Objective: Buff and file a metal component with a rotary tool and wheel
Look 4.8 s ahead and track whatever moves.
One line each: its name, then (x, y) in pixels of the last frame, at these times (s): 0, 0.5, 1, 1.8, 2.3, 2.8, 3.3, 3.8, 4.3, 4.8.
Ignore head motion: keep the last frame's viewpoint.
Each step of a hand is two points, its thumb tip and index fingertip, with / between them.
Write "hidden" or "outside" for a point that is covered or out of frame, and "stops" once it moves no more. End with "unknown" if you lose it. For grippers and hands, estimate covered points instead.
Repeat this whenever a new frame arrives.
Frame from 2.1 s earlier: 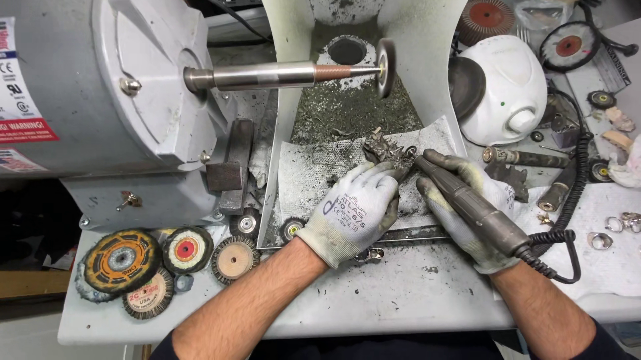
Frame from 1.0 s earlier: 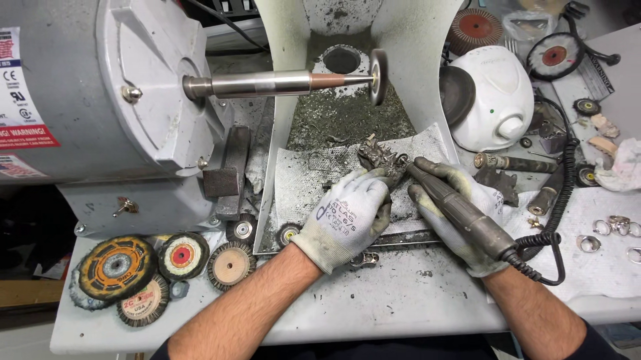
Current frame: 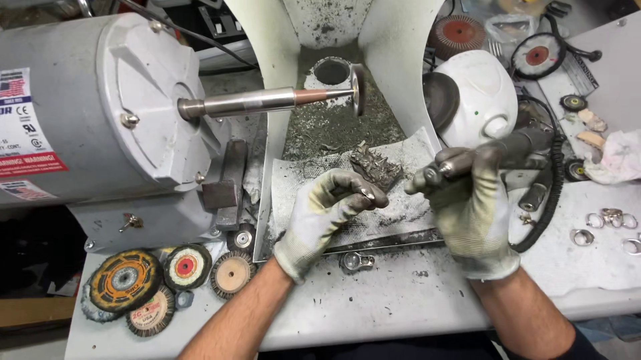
gray rotary tool handpiece with coiled cord: (491, 156) (488, 213) (468, 230) (459, 205) (421, 151) (409, 142) stops
small shiny metal jewelry piece: (368, 194) (376, 207) (379, 195) (361, 186) (357, 183) (354, 171) stops
left hand: (377, 197)/(370, 191) (371, 210)/(370, 202) (374, 207)/(373, 191) (353, 185)/(358, 188) (358, 184)/(348, 193) (350, 171)/(339, 178) stops
right hand: (484, 149)/(449, 167) (415, 185)/(422, 157) (391, 196)/(411, 167) (395, 176)/(399, 150) (420, 148)/(392, 164) (393, 140)/(366, 160) stops

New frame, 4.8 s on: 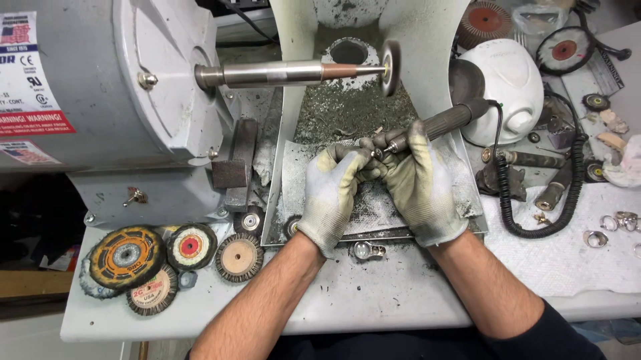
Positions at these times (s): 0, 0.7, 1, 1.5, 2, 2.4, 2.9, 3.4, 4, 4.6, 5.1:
gray rotary tool handpiece with coiled cord: (441, 124) (448, 125) (451, 126) (450, 124) (449, 124) (449, 127) (448, 126) (449, 126) stops
right hand: (418, 121)/(390, 141) (419, 125)/(389, 138) (428, 125)/(395, 135) (423, 124)/(390, 136) (422, 127)/(392, 135) (426, 125)/(392, 136) (427, 123)/(396, 137) (424, 126)/(392, 135) (431, 124)/(396, 139) stops

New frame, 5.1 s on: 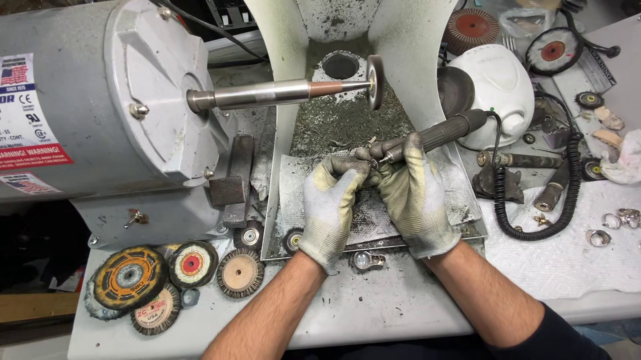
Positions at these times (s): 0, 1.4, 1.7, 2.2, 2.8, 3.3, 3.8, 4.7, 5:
gray rotary tool handpiece with coiled cord: (440, 134) (439, 133) (439, 132) (445, 135) (447, 205) (441, 204) (430, 209) (453, 192) (448, 194)
left hand: (363, 168)/(352, 171) (362, 166)/(351, 169) (360, 166)/(350, 169) (361, 166)/(353, 169) (357, 161)/(352, 165) (368, 165)/(365, 167) (368, 166)/(364, 166) (367, 168)/(360, 163) (363, 168)/(357, 168)
right hand: (418, 135)/(387, 150) (413, 137)/(384, 150) (410, 135)/(378, 148) (418, 136)/(386, 144) (390, 161)/(405, 139) (379, 161)/(397, 135) (379, 163)/(392, 137) stops

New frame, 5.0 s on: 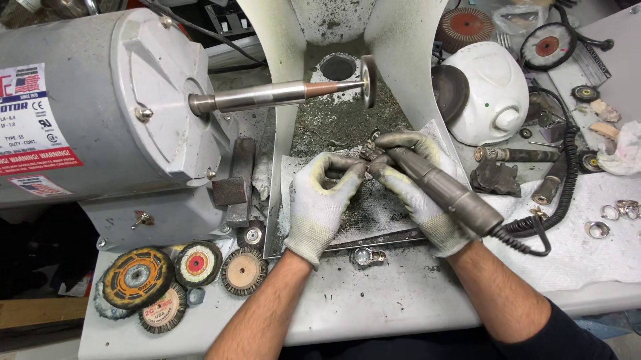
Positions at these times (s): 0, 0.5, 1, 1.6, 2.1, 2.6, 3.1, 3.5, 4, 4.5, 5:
gray rotary tool handpiece with coiled cord: (446, 190) (445, 193) (453, 184) (447, 190) (473, 145) (433, 137) stops
left hand: (363, 167)/(357, 167) (359, 171)/(357, 175) (368, 176)/(370, 166) (364, 181)/(360, 181) (355, 170)/(360, 172) (365, 170)/(359, 173) stops
right hand: (378, 165)/(389, 135) (371, 167)/(381, 135) (375, 167)/(385, 137) (377, 174)/(383, 138) (400, 142)/(391, 156) (414, 134)/(386, 151) (408, 136)/(385, 154) (405, 136)/(383, 160) (402, 137)/(381, 161) stops

